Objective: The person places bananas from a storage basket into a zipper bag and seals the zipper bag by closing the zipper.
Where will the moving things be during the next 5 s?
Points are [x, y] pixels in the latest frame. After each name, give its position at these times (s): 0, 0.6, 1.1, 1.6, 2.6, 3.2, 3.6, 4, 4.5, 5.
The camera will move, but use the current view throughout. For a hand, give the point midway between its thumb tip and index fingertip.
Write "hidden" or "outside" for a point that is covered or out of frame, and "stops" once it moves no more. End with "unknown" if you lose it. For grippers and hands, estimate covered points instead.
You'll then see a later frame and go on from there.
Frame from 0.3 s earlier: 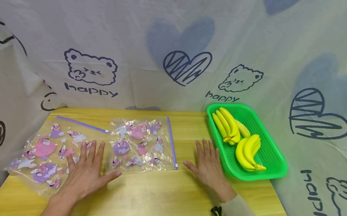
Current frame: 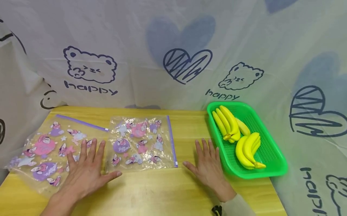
left hand: [114, 152] [115, 151] [114, 149] [114, 149] [113, 149] [121, 145] [135, 142] [150, 144] [154, 146] [153, 148]

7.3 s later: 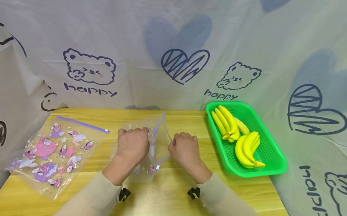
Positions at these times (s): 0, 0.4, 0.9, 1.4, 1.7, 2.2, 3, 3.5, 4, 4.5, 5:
clear cartoon-print zipper bag: [142, 147] [142, 144] [133, 137] [141, 152] [144, 149] [143, 149] [140, 150] [139, 150] [137, 148] stops
left hand: [144, 138] [128, 134] [117, 120] [137, 137] [144, 137] [142, 136] [147, 134] [143, 137] [141, 137] stops
right hand: [173, 145] [178, 141] [171, 144] [170, 151] [176, 149] [176, 150] [173, 143] [187, 142] [219, 135] [234, 138] [239, 141]

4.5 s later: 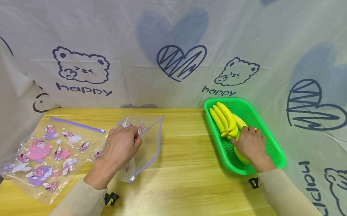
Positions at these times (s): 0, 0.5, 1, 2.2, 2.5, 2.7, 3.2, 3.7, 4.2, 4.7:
yellow banana bunch: [246, 147] [246, 145] [246, 144] [249, 140] [249, 140] [250, 140] [250, 140] [253, 131] [228, 120] [187, 132]
right hand: [233, 135] [237, 138] [237, 140] [240, 140] [240, 141] [241, 140] [241, 140] [243, 135] [224, 129] [190, 139]

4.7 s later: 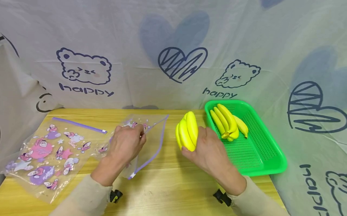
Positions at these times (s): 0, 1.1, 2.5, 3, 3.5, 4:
clear cartoon-print zipper bag: [136, 146] [142, 139] [146, 148] [149, 153] stops
yellow banana bunch: [188, 133] [167, 152] [168, 148] [163, 158] [161, 156] [159, 153]
left hand: [142, 134] [153, 138] [158, 145] [159, 144] [157, 143] [152, 140]
right hand: [190, 140] [170, 155] [168, 141] [165, 146] [164, 159] [166, 151]

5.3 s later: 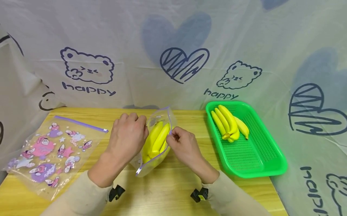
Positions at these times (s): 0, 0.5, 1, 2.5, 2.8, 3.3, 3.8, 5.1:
clear cartoon-print zipper bag: [152, 142] [153, 140] [153, 140] [161, 136] [162, 135] [162, 132] [164, 134] [159, 140]
yellow banana bunch: [156, 142] [156, 140] [154, 143] [162, 142] [163, 141] [165, 140] [166, 147] [160, 148]
left hand: [142, 125] [145, 120] [149, 123] [153, 120] [151, 121] [147, 139] [134, 133] [117, 128]
right hand: [170, 138] [169, 136] [169, 137] [174, 121] [175, 118] [177, 115] [178, 128] [198, 119]

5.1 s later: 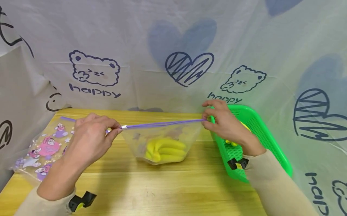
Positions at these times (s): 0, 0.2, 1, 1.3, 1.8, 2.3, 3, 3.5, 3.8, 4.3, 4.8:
clear cartoon-print zipper bag: [164, 142] [165, 141] [164, 145] [163, 144] [163, 145] [161, 146] stops
yellow banana bunch: [165, 150] [168, 150] [166, 154] [164, 154] [160, 157] stops
right hand: [202, 122] [204, 123] [201, 130] [195, 130] [157, 123] [128, 126] [131, 127] stops

